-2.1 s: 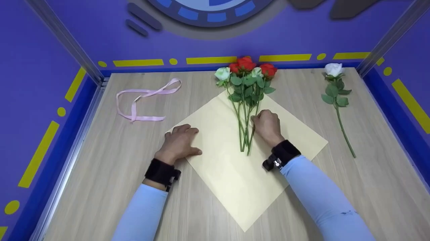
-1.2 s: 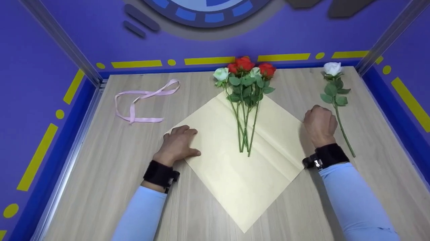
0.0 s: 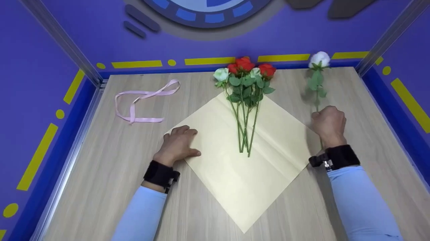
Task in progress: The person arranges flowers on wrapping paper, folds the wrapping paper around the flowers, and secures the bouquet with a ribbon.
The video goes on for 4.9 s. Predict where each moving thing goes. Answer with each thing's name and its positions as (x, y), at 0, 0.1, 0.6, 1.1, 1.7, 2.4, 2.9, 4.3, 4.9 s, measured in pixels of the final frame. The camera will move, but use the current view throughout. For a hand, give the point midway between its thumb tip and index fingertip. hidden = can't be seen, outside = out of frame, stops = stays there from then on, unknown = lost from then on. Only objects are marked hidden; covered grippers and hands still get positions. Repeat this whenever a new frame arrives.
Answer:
white rose with green stem: (317, 88) (300, 83) (256, 87) stops
cream and green wrapping paper: (243, 153) (243, 153) (243, 153) (243, 153) (243, 153) (243, 153) (243, 153) (245, 133) (245, 131)
left hand: (201, 145) (201, 145) (200, 145) (201, 145) (201, 145) (201, 145) (198, 166) (209, 148) (203, 147)
right hand: (318, 121) (302, 118) (254, 119) (251, 123) (250, 125) (253, 123) (274, 144) (294, 156) (290, 146)

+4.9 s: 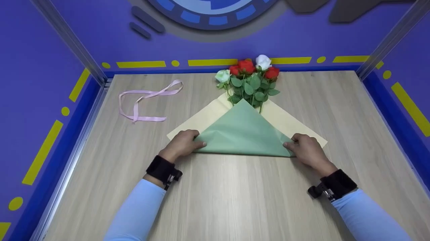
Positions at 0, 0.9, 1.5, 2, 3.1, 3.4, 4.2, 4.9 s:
left hand: (204, 147) (208, 141) (226, 148) stops
right hand: (290, 147) (290, 149) (290, 149) (290, 148) (243, 170) (256, 172) (279, 151) (254, 156)

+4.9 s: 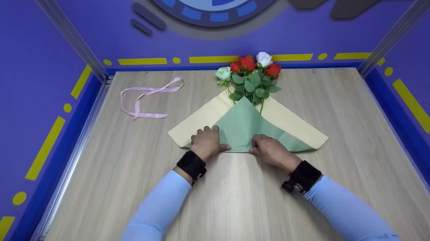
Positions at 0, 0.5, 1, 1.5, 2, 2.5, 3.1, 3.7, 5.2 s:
left hand: (225, 143) (250, 166) (221, 166) (195, 155) (245, 150) unknown
right hand: (255, 152) (254, 152) (256, 151) (256, 152) (254, 153) (281, 158) (259, 144) (252, 141) (251, 138)

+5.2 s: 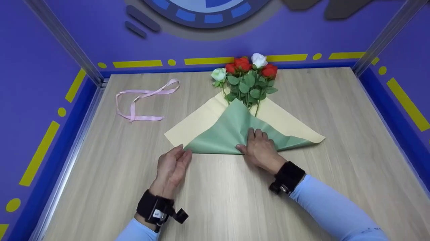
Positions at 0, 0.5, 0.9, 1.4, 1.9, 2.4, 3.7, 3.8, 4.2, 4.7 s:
cream and green wrapping paper: (243, 129) (243, 128) (243, 128) (244, 127) (243, 127) (246, 125) (259, 123) stops
left hand: (187, 147) (170, 136) (177, 137) (199, 128) (212, 141) (220, 143) (234, 137) (236, 139) (245, 146) (244, 141)
right hand: (247, 139) (246, 140) (247, 140) (247, 140) (247, 139) (240, 147) (239, 152) (240, 152) (244, 152) (268, 136)

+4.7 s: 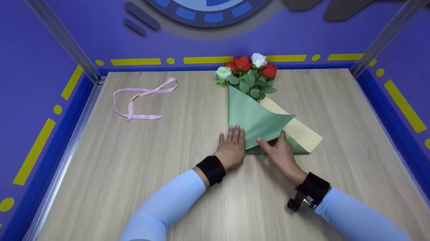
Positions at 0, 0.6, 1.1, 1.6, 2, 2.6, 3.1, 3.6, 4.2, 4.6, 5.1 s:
left hand: (244, 141) (242, 144) (243, 141) (243, 143) (242, 142) (242, 139) (241, 139) (239, 138) (234, 131) (231, 126) (235, 118)
right hand: (268, 136) (271, 142) (271, 142) (268, 134) (245, 158) unknown

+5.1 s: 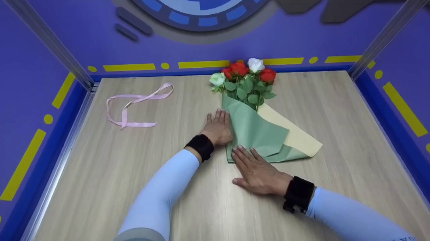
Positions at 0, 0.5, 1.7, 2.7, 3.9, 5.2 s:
left hand: (232, 124) (230, 112) (237, 146) (236, 146) (252, 147) unknown

